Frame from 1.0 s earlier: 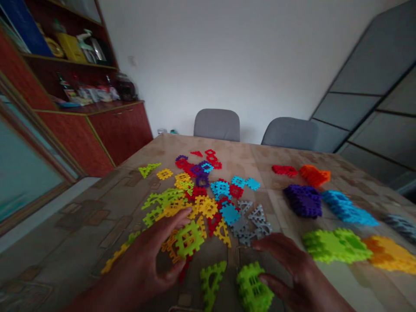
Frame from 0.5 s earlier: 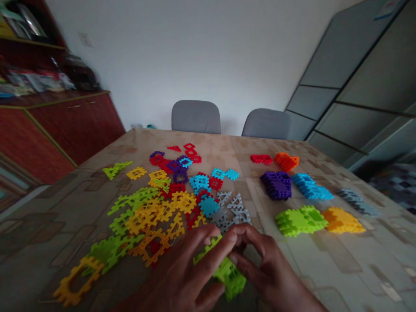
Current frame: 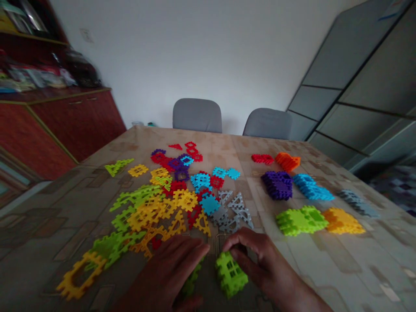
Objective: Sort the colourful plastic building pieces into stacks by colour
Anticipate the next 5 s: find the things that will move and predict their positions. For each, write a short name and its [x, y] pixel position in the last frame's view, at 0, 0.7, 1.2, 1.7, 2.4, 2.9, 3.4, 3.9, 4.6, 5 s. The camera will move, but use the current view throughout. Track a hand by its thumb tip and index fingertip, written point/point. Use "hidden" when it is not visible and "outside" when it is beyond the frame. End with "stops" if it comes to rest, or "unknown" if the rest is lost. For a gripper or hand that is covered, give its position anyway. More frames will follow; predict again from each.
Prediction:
green square window piece: [124, 219] [124, 219] [120, 220] [123, 221] [121, 220] [117, 213] [230, 262] [228, 265] hidden hidden
left hand: [198, 289]/[208, 248] [124, 212]/[132, 195] [120, 224]/[137, 207] [118, 225]/[132, 214] [119, 228]/[142, 204] [114, 226]/[130, 197] [213, 281]/[232, 230] [209, 301]/[212, 239] [223, 308]/[217, 246] [226, 295]/[223, 244]
right hand: [232, 253]/[224, 259] [240, 270]/[226, 240] [236, 274]/[218, 249] [233, 262]/[214, 240] [228, 265]/[213, 243] [237, 282]/[219, 234] [255, 245]/[243, 216] [246, 298]/[221, 239] [250, 291]/[222, 238] [247, 291]/[220, 237]

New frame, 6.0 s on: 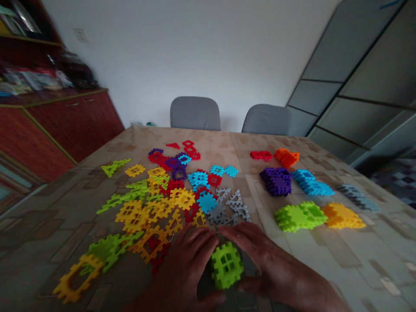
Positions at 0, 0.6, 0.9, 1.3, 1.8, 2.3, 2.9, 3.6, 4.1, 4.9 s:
stack of green square pieces: [227, 265] [227, 268] [226, 268] [227, 267] [226, 266] [225, 265] [235, 273] [326, 269] [330, 268] [327, 250]
left hand: [221, 296]/[222, 242] [225, 295]/[226, 241] [227, 295]/[226, 243] [222, 308]/[222, 235] [216, 300]/[218, 241] [217, 294]/[221, 240] [216, 288]/[235, 244] [316, 289]/[312, 247] [312, 302]/[312, 248] [340, 307]/[320, 258]
right hand: [242, 289]/[217, 232] [239, 292]/[213, 230] [239, 292]/[215, 230] [242, 299]/[218, 227] [248, 305]/[225, 237] [232, 293]/[215, 231] [246, 305]/[228, 231] [331, 285]/[309, 235] [335, 281]/[316, 235] [337, 260]/[324, 231]

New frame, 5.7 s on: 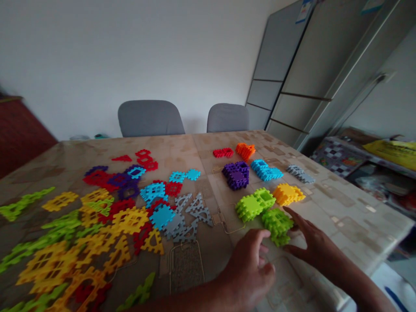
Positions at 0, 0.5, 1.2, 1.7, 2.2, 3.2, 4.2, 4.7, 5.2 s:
left hand: [269, 272]/[268, 234] [275, 254]/[282, 221] [290, 277]/[288, 276] [299, 279]/[288, 256] [298, 278]/[287, 266] [297, 296]/[288, 285] unknown
right hand: [287, 240]/[283, 209] [287, 236]/[278, 209] [284, 234]/[274, 206] [282, 233]/[272, 207] [281, 229]/[268, 208] [286, 235]/[278, 206] [271, 225]/[278, 201] [281, 231]/[280, 202] [285, 229]/[279, 204]

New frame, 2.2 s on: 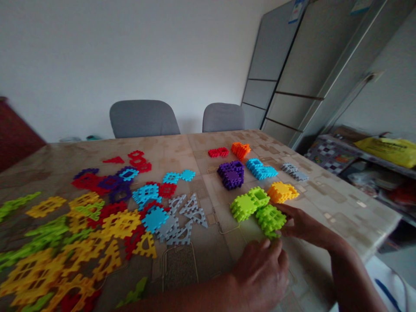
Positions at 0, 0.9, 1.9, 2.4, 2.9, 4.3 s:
left hand: [292, 276]/[281, 264] [291, 293]/[282, 283] unknown
right hand: [275, 227]/[263, 207] [280, 233]/[273, 204] [265, 223]/[272, 200] [276, 229]/[274, 201] [279, 227]/[273, 202] [278, 234]/[278, 200]

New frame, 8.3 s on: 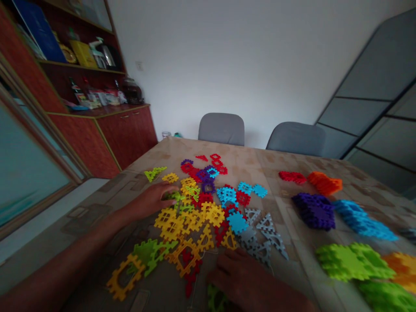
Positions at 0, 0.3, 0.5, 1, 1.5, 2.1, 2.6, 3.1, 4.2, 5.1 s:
green triangle piece: [216, 297] [214, 297] [215, 298] [216, 299] outside outside hidden hidden hidden hidden
green triangle piece: [173, 198] [170, 199] [173, 197] [183, 194] [216, 283] [220, 293] [217, 301] [221, 289] hidden hidden
green triangle piece: [159, 254] [159, 254] [159, 254] [159, 254] [159, 254] [159, 254] [159, 254] [166, 248] [223, 286] [218, 292]
left hand: [178, 199]/[181, 192] [174, 196]/[177, 191] [173, 195]/[177, 191] [183, 198]/[187, 186] [204, 290]/[223, 257] [217, 298]/[227, 272] [152, 227]/[161, 216] [153, 256]/[175, 229] [207, 287]/[223, 252] [177, 201]/[183, 192]
right hand: [217, 300]/[211, 287] outside/[208, 283] outside/[209, 280] outside/[209, 287] [241, 265]/[234, 263] [233, 311]/[219, 288] outside/[210, 279] [239, 311]/[220, 268] [239, 295]/[225, 269] [228, 296]/[209, 273]

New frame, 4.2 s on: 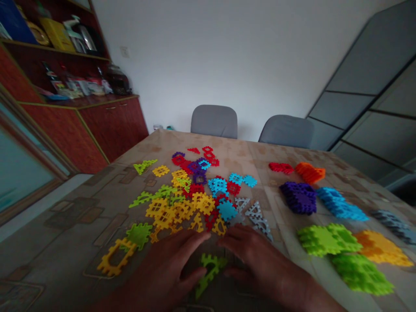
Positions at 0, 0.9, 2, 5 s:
green triangle piece: [164, 192] [162, 190] [212, 269] [221, 290]
left hand: [196, 269]/[211, 237] [167, 193]/[174, 184] [200, 271]/[218, 244] outside/[222, 267]
right hand: [226, 274]/[213, 253] [217, 277]/[199, 257] [216, 279]/[200, 260] [234, 297]/[224, 282]

